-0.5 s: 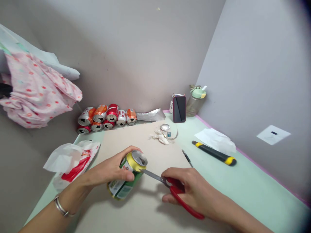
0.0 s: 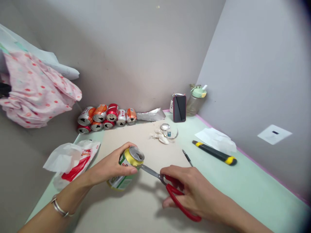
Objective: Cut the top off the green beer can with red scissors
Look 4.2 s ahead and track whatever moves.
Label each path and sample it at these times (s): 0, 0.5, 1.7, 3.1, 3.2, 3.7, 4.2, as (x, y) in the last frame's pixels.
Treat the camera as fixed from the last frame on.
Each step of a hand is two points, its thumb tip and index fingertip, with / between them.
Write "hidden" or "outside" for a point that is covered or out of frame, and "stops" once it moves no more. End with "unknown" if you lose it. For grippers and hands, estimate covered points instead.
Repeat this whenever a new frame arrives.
green beer can: (126, 168) hidden (126, 148) (130, 176) (130, 177) (130, 177) (126, 201)
red-handled scissors: (170, 186) (175, 197) (174, 179) (169, 173) stops
white tissue: (216, 139) (216, 139) (216, 139) (216, 139) (216, 139) (212, 129) (104, 169)
right hand: (159, 205)/(163, 183) (164, 220)/(174, 207) (163, 188)/(163, 187) (180, 151)/(178, 146) (194, 140)/(196, 131) (223, 131)/(218, 136) (125, 158)/(128, 162)

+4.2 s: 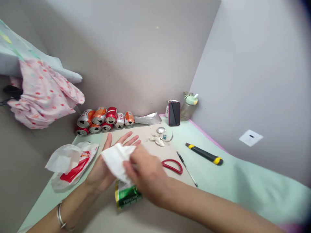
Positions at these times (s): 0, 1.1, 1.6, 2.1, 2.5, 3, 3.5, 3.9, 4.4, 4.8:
green beer can: (128, 194) (147, 221) (130, 168) (132, 156) (132, 155) (131, 151) (131, 151) (133, 153) (127, 167) (129, 174)
red-handled scissors: (170, 167) (170, 167) (163, 173) (178, 154) (170, 165) (170, 170) (170, 168) (169, 172) (169, 174) (168, 179)
white tissue: (118, 161) (204, 134) stops
left hand: (112, 132)/(133, 132) outside/(151, 213) (132, 155)/(141, 149) (140, 161)/(133, 144) (136, 154)/(133, 142) (135, 155)/(133, 141) (135, 156)/(132, 141) (136, 157)/(134, 142) (134, 154)/(137, 151) (138, 179)/(143, 160)
right hand: (128, 157)/(129, 161) (204, 130)/(204, 130) (164, 177)/(161, 168) (172, 159)/(166, 153) (164, 175)/(157, 172) (163, 178)/(157, 173) (163, 177)/(157, 172) (162, 181)/(160, 176) (164, 182)/(158, 175) (157, 197)/(162, 182)

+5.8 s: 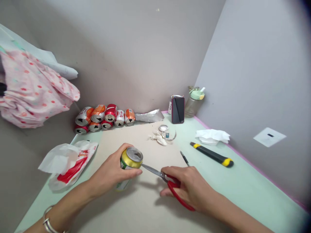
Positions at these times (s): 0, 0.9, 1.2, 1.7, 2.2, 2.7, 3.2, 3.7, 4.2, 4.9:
green beer can: (129, 167) (127, 175) (130, 168) (130, 161) (128, 172) (128, 175) (125, 184) (130, 161) (128, 173) (129, 169)
red-handled scissors: (170, 183) (170, 187) (170, 186) (169, 183) (170, 185) (170, 186) (173, 196) (171, 183) (171, 186) (171, 183)
left hand: (141, 168)/(137, 154) (142, 179)/(139, 160) (140, 175)/(139, 158) (140, 167)/(136, 154) (141, 172)/(138, 159) (141, 174)/(139, 162) (139, 193)/(141, 168) (140, 169)/(135, 152) (142, 174)/(138, 159) (141, 168)/(137, 151)
right hand: (158, 192)/(168, 185) (159, 196)/(164, 182) (159, 199)/(168, 189) (159, 191)/(167, 183) (158, 198)/(169, 189) (159, 199)/(168, 188) (159, 214)/(180, 200) (160, 192)/(167, 183) (159, 198)/(172, 189) (159, 197)/(171, 187)

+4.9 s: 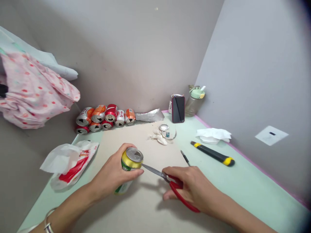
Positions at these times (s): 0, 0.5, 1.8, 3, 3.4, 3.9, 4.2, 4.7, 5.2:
green beer can: (129, 169) (128, 174) (130, 160) (132, 160) (128, 172) (131, 168) (129, 177) (130, 171) (132, 160)
red-handled scissors: (171, 183) (172, 186) (169, 182) (172, 185) (173, 187) (173, 187) (173, 191) (171, 187) (168, 183)
left hand: (140, 168)/(136, 151) (141, 172)/(138, 156) (139, 165)/(134, 143) (138, 166)/(134, 138) (141, 169)/(135, 139) (140, 167)/(133, 137) (141, 176)/(139, 143) (140, 170)/(135, 140) (137, 165)/(135, 138)
right hand: (159, 197)/(171, 186) (160, 201)/(172, 191) (158, 191)/(169, 185) (160, 196)/(175, 190) (160, 203)/(173, 190) (160, 200)/(178, 191) (159, 206)/(178, 196) (157, 198)/(171, 192) (159, 190)/(169, 186)

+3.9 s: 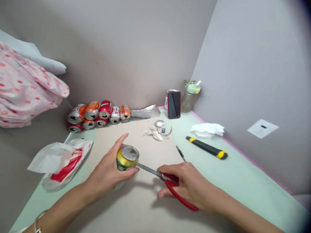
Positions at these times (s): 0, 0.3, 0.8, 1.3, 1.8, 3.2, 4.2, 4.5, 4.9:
green beer can: (126, 164) (123, 173) (125, 168) (127, 157) (124, 165) (126, 159) (126, 164) (126, 162) (122, 184)
red-handled scissors: (168, 181) (167, 186) (165, 181) (163, 177) (168, 177) (165, 179) (165, 179) (164, 179) (171, 193)
left hand: (135, 164)/(127, 134) (136, 173)/(134, 139) (134, 166)/(130, 136) (132, 162)/(129, 134) (135, 161)/(127, 133) (133, 163)/(127, 134) (135, 163)/(126, 133) (136, 164)/(126, 134) (137, 184)/(140, 146)
right hand: (154, 195)/(172, 185) (153, 200)/(172, 190) (152, 193)/(166, 186) (154, 185)/(165, 181) (155, 189)/(168, 182) (153, 190)/(165, 184) (152, 191)/(164, 183) (152, 193)/(163, 184) (162, 217)/(158, 203)

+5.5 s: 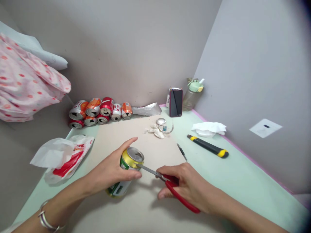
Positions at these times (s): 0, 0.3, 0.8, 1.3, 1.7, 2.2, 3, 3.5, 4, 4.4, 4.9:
green beer can: (126, 172) (123, 173) (128, 157) (123, 172) (122, 145) (126, 162) (126, 167) (141, 135) (147, 126) (146, 127) (152, 134)
red-handled scissors: (168, 182) (169, 183) (166, 174) (170, 179) (168, 172) (168, 177) (169, 178) (175, 155) (182, 151) (185, 154) (191, 154)
left hand: (141, 171)/(137, 137) (137, 175)/(139, 138) (138, 158)/(130, 131) (140, 167)/(138, 138) (133, 151)/(123, 125) (140, 161)/(132, 132) (140, 167)/(136, 138) (108, 128)/(114, 128) (117, 131)/(118, 129) (120, 133)/(121, 132) (120, 133)/(122, 133)
right hand: (153, 195)/(173, 190) (154, 197)/(172, 191) (154, 184)/(164, 177) (158, 199)/(168, 185) (156, 181)/(167, 176) (156, 188)/(166, 179) (154, 188)/(168, 185) (163, 154)/(166, 159) (177, 139)/(168, 152) (185, 140)/(173, 156) (194, 143)/(178, 159)

